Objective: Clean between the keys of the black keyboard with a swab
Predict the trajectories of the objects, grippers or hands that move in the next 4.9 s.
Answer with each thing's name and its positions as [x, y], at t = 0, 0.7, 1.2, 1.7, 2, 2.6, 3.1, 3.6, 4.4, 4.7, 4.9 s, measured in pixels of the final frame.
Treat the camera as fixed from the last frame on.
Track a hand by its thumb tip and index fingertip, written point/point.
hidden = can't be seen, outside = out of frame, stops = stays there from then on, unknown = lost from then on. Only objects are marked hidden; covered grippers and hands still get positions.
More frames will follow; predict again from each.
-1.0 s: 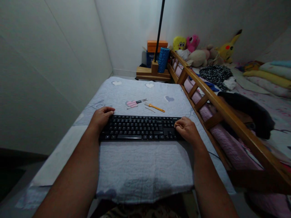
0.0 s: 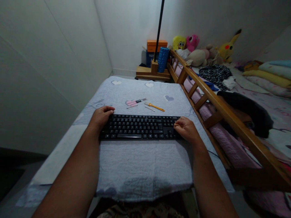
small yellow cleaning swab: [176, 125] [175, 123] [176, 121] [176, 123] [177, 126] [177, 123] [176, 122] [177, 127] [177, 122] [177, 123] [177, 119]
right hand: [177, 126]/[175, 128] [176, 123]/[173, 124] [178, 121]/[174, 122] [177, 124]/[175, 126] [178, 126]/[176, 128] [177, 124]/[175, 126] [178, 123]/[174, 124] [178, 128]/[176, 131] [178, 123]/[175, 124] [178, 123]/[176, 125] [178, 119]/[175, 121]

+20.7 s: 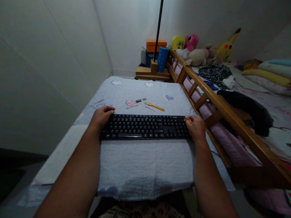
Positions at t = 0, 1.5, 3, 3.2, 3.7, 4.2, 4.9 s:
small yellow cleaning swab: [186, 119] [179, 119] stops
right hand: [187, 119]/[185, 120] [180, 120]/[178, 121] stops

